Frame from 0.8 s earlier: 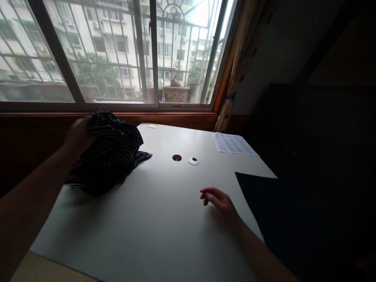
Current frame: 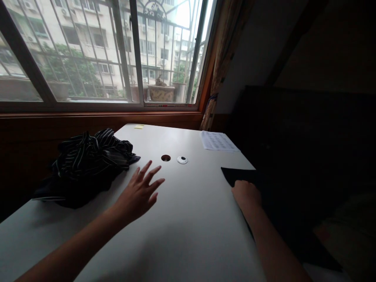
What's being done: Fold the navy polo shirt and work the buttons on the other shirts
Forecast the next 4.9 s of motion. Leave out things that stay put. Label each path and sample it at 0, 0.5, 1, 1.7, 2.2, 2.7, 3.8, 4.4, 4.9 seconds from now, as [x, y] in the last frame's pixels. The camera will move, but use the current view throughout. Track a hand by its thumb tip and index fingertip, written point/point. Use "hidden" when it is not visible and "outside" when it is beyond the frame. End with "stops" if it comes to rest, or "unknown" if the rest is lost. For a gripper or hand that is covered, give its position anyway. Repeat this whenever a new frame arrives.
dark collared short-sleeve shirt: [264, 204] [203, 219] [158, 192] [168, 194] hidden [165, 208] [175, 193] [173, 208] [169, 216]
left hand: [154, 191]/[164, 181] [163, 201]/[167, 194] [152, 180]/[154, 173] [158, 195]/[159, 181] [127, 202]/[135, 194] [156, 185]/[159, 181] [133, 159]/[134, 159] unknown
right hand: [236, 188]/[236, 192] [205, 179]/[203, 179] [209, 164]/[209, 166] [192, 221]/[188, 220] [256, 180]/[256, 181] [230, 188]/[230, 181] [261, 186]/[257, 183] [206, 208]/[198, 195] [188, 187]/[183, 180]

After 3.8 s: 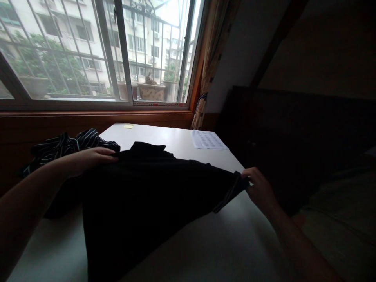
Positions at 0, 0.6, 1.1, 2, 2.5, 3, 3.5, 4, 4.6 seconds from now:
dark collared short-sleeve shirt: [144, 204] [149, 219] [150, 227] [163, 208] [165, 206] [164, 205] [165, 205] [165, 205] [163, 207]
right hand: [246, 183]/[242, 180] [194, 208]/[186, 195] [178, 187]/[172, 180] [182, 178]/[183, 175] [185, 177]/[183, 174] [185, 175]/[181, 173] [182, 179]/[180, 177] [178, 183]/[177, 179] [178, 184]/[177, 181]

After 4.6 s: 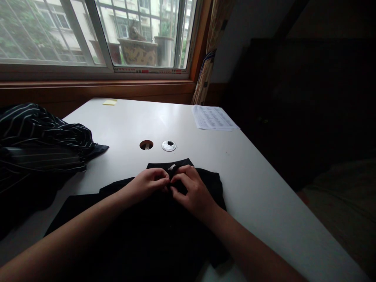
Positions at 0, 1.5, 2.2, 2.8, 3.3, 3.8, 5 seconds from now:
left hand: [172, 182]/[169, 183] [171, 178]/[169, 182] [172, 179]/[168, 181] [169, 182]/[169, 183] [168, 183]/[168, 184] [166, 180]/[174, 174] [159, 172]/[161, 173]
right hand: [175, 187]/[173, 184] [175, 185]/[170, 182] [177, 184]/[173, 182] [176, 183]/[172, 184] [175, 185]/[171, 173] [175, 184]/[173, 182] [194, 166]/[192, 166]

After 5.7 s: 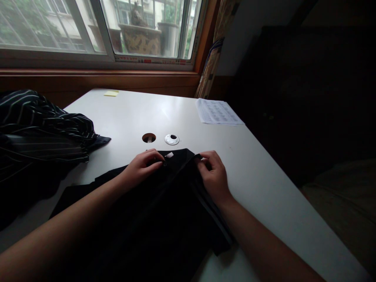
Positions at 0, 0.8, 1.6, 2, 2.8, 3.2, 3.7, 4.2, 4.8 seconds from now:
left hand: [163, 163]/[165, 163] [170, 176]/[169, 179] [172, 185]/[168, 183] [170, 183]/[168, 181] [168, 182]/[169, 182] [163, 181]/[177, 177] [164, 181]/[170, 182] [160, 178]/[166, 180] [161, 179]/[165, 180]
right hand: [199, 160]/[197, 159] [183, 175]/[177, 171] [184, 176]/[178, 173] [181, 179]/[176, 176] [179, 183]/[174, 181] [179, 181]/[176, 180] [180, 178]/[177, 177] [182, 184]/[174, 184] [174, 185]/[170, 185]

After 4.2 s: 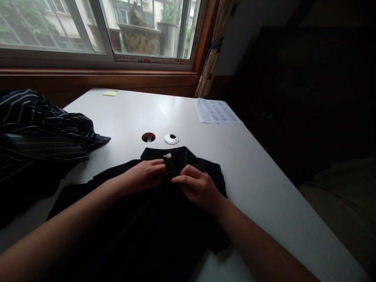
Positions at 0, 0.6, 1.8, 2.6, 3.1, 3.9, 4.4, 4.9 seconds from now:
left hand: [160, 176]/[165, 179] [160, 178]/[164, 178] [165, 184]/[168, 184] [166, 179]/[170, 181] [166, 178]/[170, 179] [156, 166]/[160, 166] [156, 166]/[161, 166] [164, 174]/[167, 176]
right hand: [181, 183]/[173, 182] [174, 184]/[170, 184] [183, 188]/[175, 185] [182, 182]/[176, 182] [178, 181]/[175, 181] [186, 175]/[185, 174] [185, 173]/[181, 171] [188, 170]/[183, 169]

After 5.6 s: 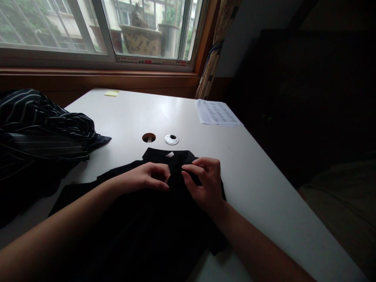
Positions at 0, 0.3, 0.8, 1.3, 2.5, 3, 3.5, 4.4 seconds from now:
left hand: [169, 189]/[167, 185] [167, 192]/[163, 186] [169, 189]/[165, 187] [171, 186]/[162, 183] [167, 184]/[168, 182] [161, 190]/[168, 178] [164, 186]/[171, 184] [161, 174]/[162, 177]
right hand: [187, 173]/[185, 167] [178, 189]/[177, 188] [173, 197]/[173, 190] [174, 190]/[176, 189] [174, 188]/[179, 188] [182, 180]/[176, 166] [181, 179]/[178, 176] [187, 170]/[183, 170]

